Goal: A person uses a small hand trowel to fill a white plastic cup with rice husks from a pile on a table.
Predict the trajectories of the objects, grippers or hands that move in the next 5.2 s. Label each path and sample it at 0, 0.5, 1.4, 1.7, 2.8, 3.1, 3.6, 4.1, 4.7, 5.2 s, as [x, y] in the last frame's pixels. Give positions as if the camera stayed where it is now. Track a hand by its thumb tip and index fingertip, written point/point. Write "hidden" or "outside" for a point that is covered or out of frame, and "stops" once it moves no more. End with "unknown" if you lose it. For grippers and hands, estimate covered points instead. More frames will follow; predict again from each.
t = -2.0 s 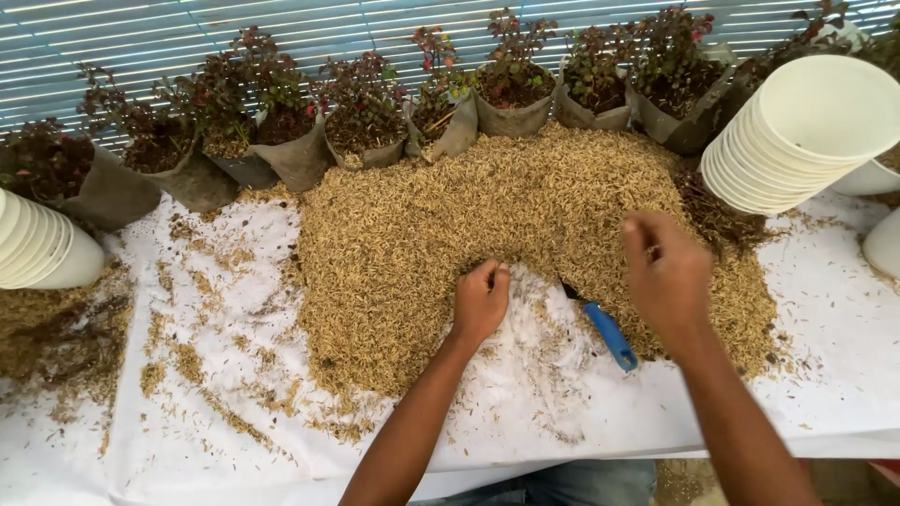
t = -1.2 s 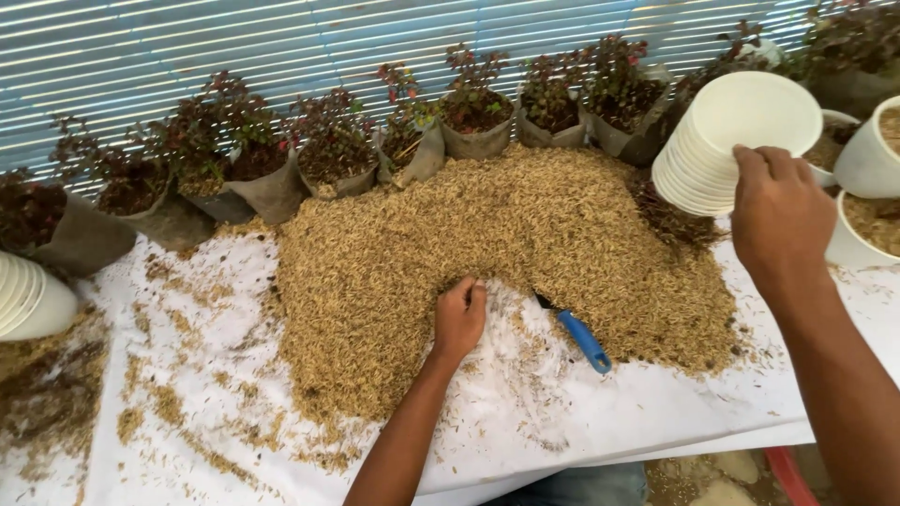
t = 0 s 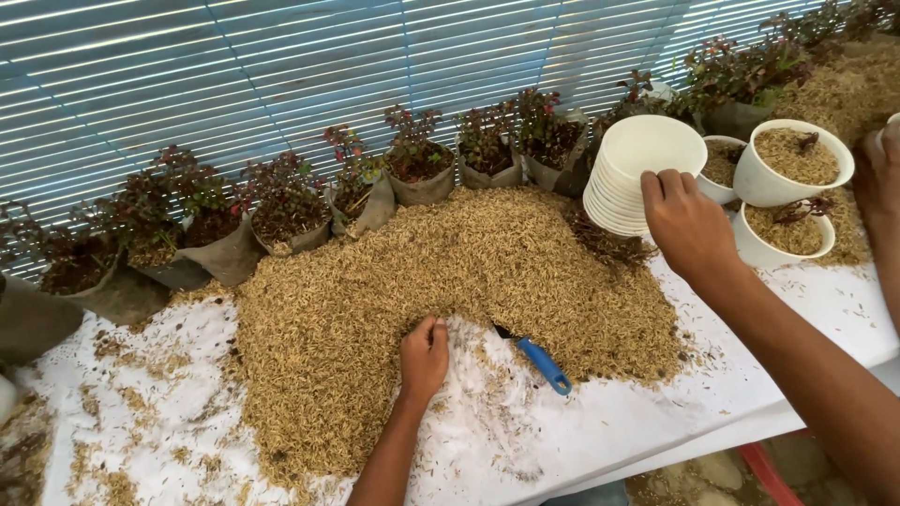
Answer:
white plastic cup: [652, 155] [659, 139] [462, 318] [450, 317] [434, 307] stops
blue-handled hand trowel: [517, 340] [517, 340] hidden hidden [520, 341] [519, 334] [524, 332] [538, 323] [534, 303] [496, 297]
left hand: [439, 324]/[447, 348] [433, 318]/[445, 331] [439, 355]/[405, 312] [474, 351]/[407, 306] [463, 342]/[388, 294] stops
right hand: [660, 201]/[653, 182] [658, 194]/[672, 178] [498, 350]/[495, 343] [490, 347]/[485, 342] [527, 358]/[544, 359] [529, 348]/[544, 345] [534, 353]/[548, 333] [557, 336]/[562, 332] [548, 335]/[556, 305] [512, 321]/[513, 299]

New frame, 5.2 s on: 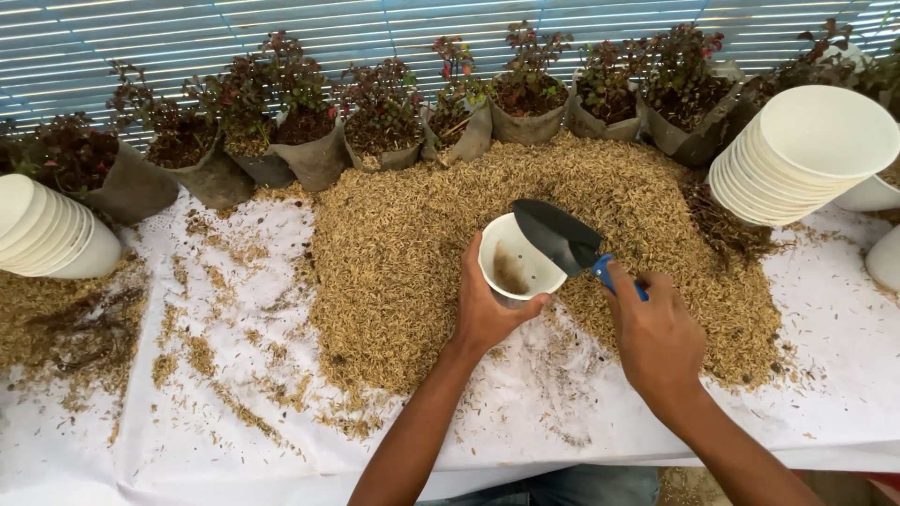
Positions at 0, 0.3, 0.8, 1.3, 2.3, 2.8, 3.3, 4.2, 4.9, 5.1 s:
blue-handled hand trowel: [591, 260] [631, 315] [599, 377] [611, 332] [632, 270] [609, 365] [611, 326] [608, 255] [605, 199] [598, 214]
right hand: [606, 289]/[612, 266] [646, 350]/[649, 337] [622, 401]/[616, 395] [625, 359]/[632, 340] [636, 309]/[658, 278] [629, 387]/[624, 373] [626, 350]/[629, 333] [621, 290]/[628, 260] [572, 252]/[590, 200] [554, 250]/[570, 214]

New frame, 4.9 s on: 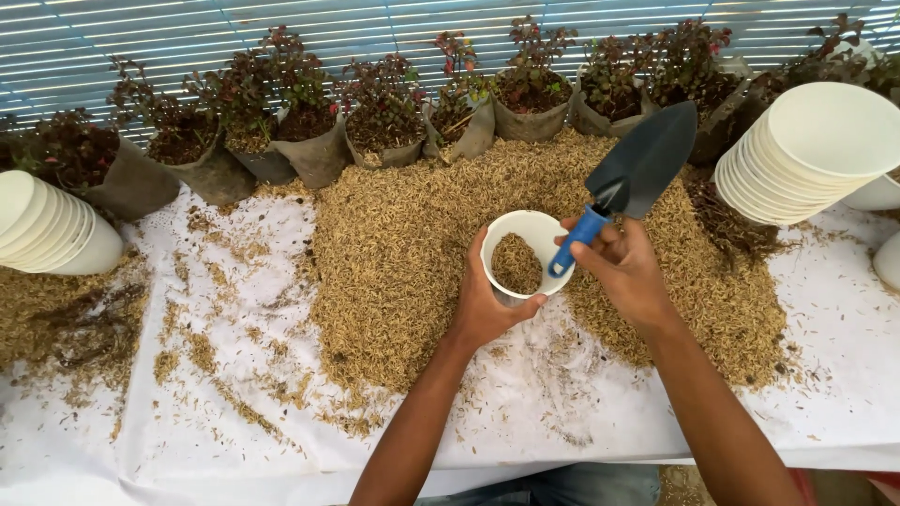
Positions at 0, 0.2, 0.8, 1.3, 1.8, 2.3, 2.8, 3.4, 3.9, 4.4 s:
blue-handled hand trowel: [609, 198] [601, 213] [546, 235] [542, 225] [571, 213] [562, 213] [552, 221] [549, 227] [555, 229] [572, 228]
right hand: [574, 252]/[593, 200] [557, 250]/[573, 213] [550, 251]/[547, 243] [547, 235]/[544, 250] [577, 205]/[566, 217] [566, 208]/[554, 216] [552, 223]/[546, 227] [548, 230]/[539, 220] [553, 231]/[546, 226] [572, 231]/[574, 256]

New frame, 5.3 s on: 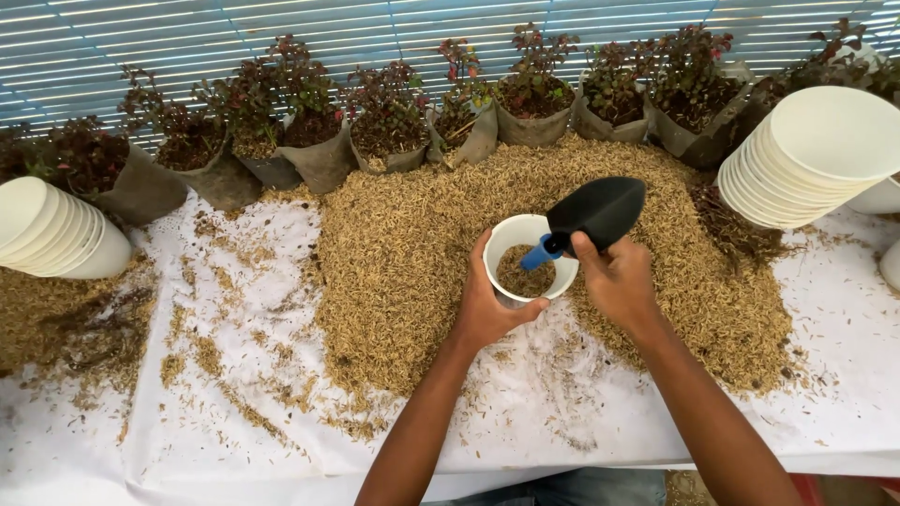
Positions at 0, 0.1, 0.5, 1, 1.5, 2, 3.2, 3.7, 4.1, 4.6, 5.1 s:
blue-handled hand trowel: [571, 229] [565, 232] [564, 228] [562, 226] [564, 226] [555, 231] [571, 240] [551, 246] [542, 240] [562, 225] [577, 241]
left hand: [548, 307]/[486, 230] [548, 308]/[486, 229] [548, 308]/[487, 229] [546, 313]/[501, 217] stops
right hand: [570, 227]/[572, 267] [566, 235]/[569, 270] [563, 231]/[571, 273] [562, 234]/[569, 274] [562, 229]/[569, 268] [546, 232]/[549, 269] [567, 245]/[580, 286] [546, 254]/[565, 301] [536, 244]/[548, 284] [559, 237]/[575, 277] [580, 246]/[587, 291]

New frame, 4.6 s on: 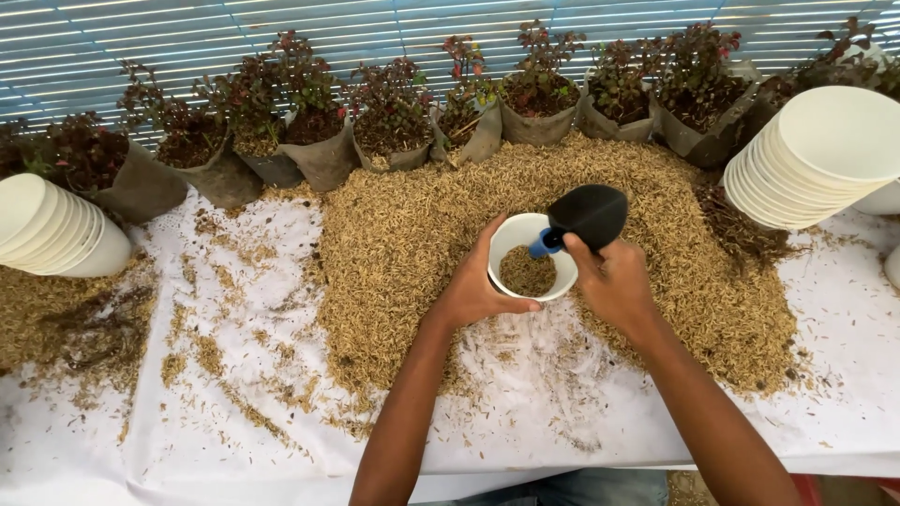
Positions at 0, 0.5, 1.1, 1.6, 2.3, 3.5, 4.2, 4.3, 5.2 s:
blue-handled hand trowel: [568, 226] [583, 242] [578, 240] [570, 235] [575, 245] [583, 244] [549, 246] [545, 244] [590, 240]
right hand: [565, 237]/[580, 278] [586, 247]/[593, 292] [579, 251]/[581, 288] [562, 243]/[567, 295] [573, 250]/[575, 293] [588, 253]/[591, 287] [554, 251]/[563, 299] [545, 250]/[559, 298] [591, 244]/[592, 282]

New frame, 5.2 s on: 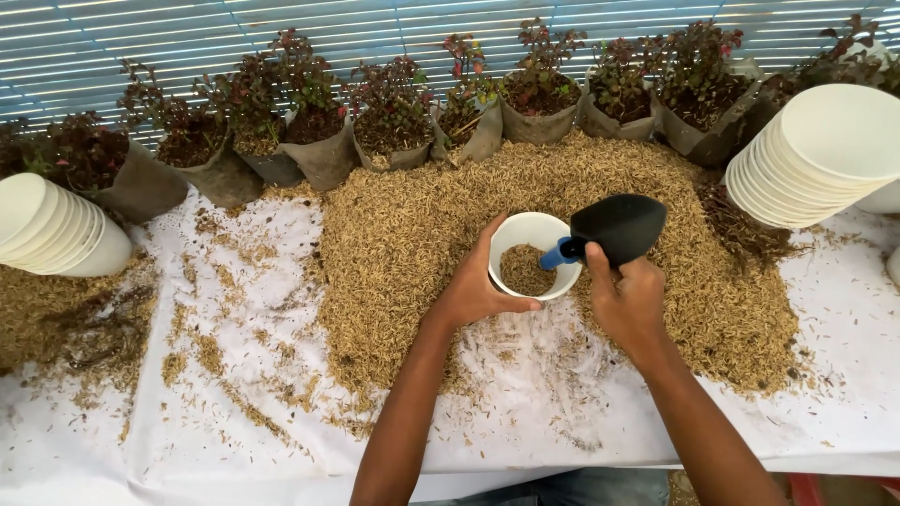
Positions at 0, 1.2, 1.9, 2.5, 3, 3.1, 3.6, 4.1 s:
blue-handled hand trowel: [592, 239] [576, 234] [576, 224] [563, 238] [590, 237] [585, 235] [577, 233] [565, 245]
right hand: [592, 243]/[594, 281] [574, 237]/[577, 286] [576, 230]/[575, 270] [562, 245]/[562, 286] [589, 246]/[578, 267] [591, 239]/[586, 264] [579, 238]/[578, 277] [542, 237]/[548, 255]

